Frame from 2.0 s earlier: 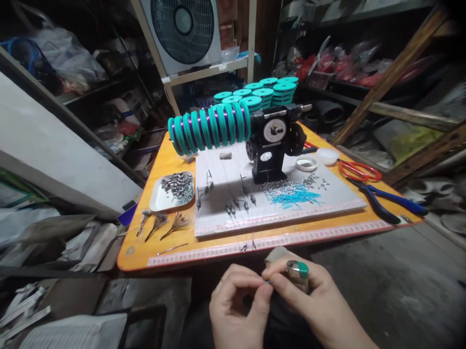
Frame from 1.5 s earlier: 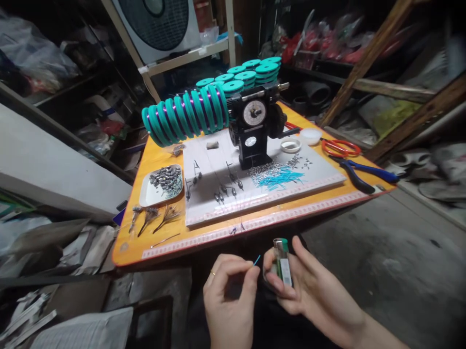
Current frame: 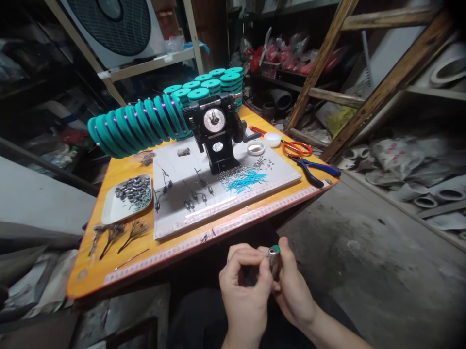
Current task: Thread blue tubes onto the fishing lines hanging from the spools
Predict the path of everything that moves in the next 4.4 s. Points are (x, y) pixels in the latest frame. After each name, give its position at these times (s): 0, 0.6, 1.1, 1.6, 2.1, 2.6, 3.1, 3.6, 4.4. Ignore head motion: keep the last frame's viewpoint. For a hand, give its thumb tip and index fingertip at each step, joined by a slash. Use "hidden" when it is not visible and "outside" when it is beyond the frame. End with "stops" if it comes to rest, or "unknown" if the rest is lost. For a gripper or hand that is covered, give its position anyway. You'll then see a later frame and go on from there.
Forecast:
green lighter: (275, 261) (273, 258) (287, 242) (288, 245) (285, 245) (284, 245) (286, 247) (289, 248) (286, 252)
small blue tube: hidden hidden (266, 239) (268, 238) (272, 239) (277, 236) (280, 236) (280, 238) (279, 241)
left hand: (264, 258)/(265, 266) (261, 253)/(262, 261) (264, 244)/(264, 248) (267, 240)/(265, 244) (270, 241)/(269, 245) (276, 236)/(275, 241) (279, 237)/(276, 241) (279, 240)/(277, 246) (279, 244)/(276, 248)
right hand: (279, 236)/(269, 266) (276, 234)/(272, 268) (283, 222)/(281, 245) (282, 224)/(282, 248) (284, 224)/(283, 251) (285, 223)/(282, 250) (282, 225)/(284, 254) (290, 226)/(285, 256) (283, 232)/(285, 261)

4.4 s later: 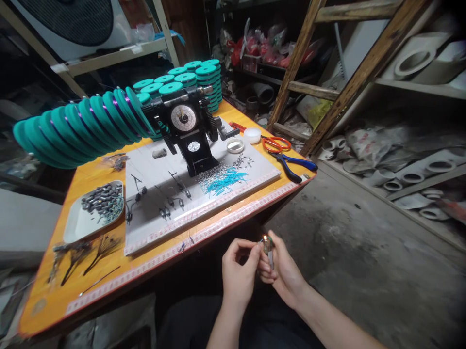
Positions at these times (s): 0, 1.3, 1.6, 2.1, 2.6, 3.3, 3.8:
green lighter: (269, 251) hidden (269, 275) (263, 259) (267, 252) (283, 250) (293, 291)
small blue tube: (261, 241) (259, 264) (257, 268) (245, 250) (250, 252) (256, 256) hidden
left hand: (260, 245)/(258, 249) (255, 270)/(255, 280) (255, 271)/(253, 283) (244, 254)/(245, 261) (253, 249)/(253, 255) (253, 258)/(255, 268) (253, 276)/(255, 278)

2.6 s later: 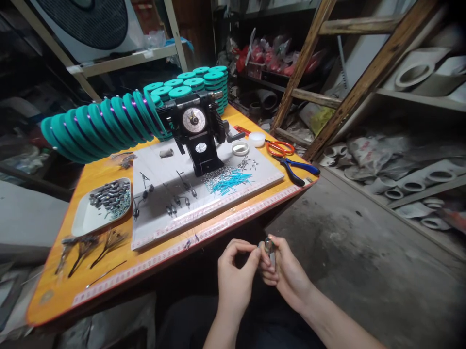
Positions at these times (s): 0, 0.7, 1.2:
green lighter: (270, 252) (287, 250) (297, 286)
left hand: (256, 248)/(256, 254) (257, 256)/(258, 266) (258, 272)/(259, 275)
right hand: (264, 234)/(269, 262) (265, 256)/(258, 237) (261, 272)/(252, 272)

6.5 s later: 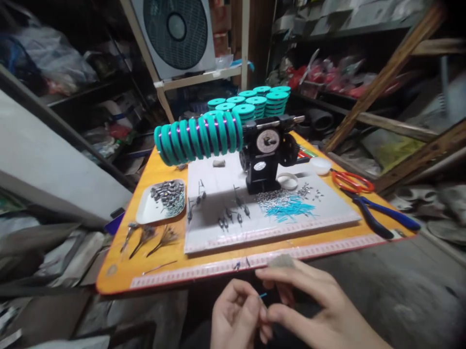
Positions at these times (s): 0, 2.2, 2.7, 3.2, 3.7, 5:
small blue tube: (263, 296) (292, 316) outside (269, 328) (270, 293) hidden
left hand: (258, 292)/(257, 301) (229, 296)/(246, 298) (242, 298)/(245, 307) (255, 323)/(256, 295) (245, 306)/(248, 312) (254, 308)/(261, 308)
right hand: (267, 307)/(259, 283) (287, 305)/(288, 309) outside (274, 329)/(275, 332) (264, 296)/(268, 291) (262, 293)/(269, 281)

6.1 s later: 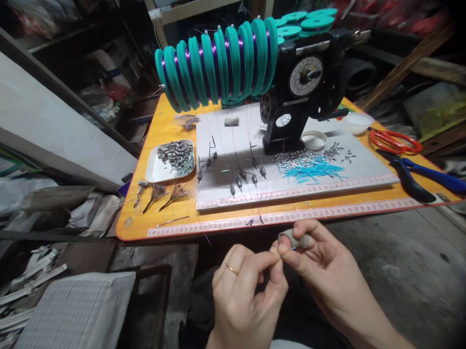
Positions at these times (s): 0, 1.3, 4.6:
left hand: (267, 259)/(279, 263) (266, 259)/(280, 263) (268, 230)/(269, 237)
right hand: (284, 251)/(296, 239) (281, 248)/(296, 239) (304, 164)/(311, 157)

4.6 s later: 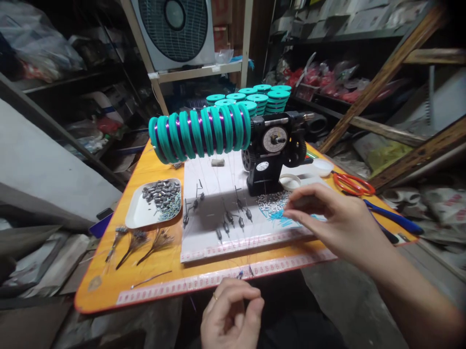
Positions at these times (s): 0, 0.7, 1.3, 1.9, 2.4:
tiny metal sleeve: hidden (267, 307) (270, 316) stops
left hand: (258, 289)/(260, 298) (262, 310)/(265, 313) (264, 314)/(267, 318) (264, 316)/(267, 321) (265, 316)/(268, 322)
right hand: (285, 212)/(290, 206) (285, 311)/(291, 294) (289, 323)/(297, 294) (289, 329)/(299, 304) (293, 327)/(301, 309)

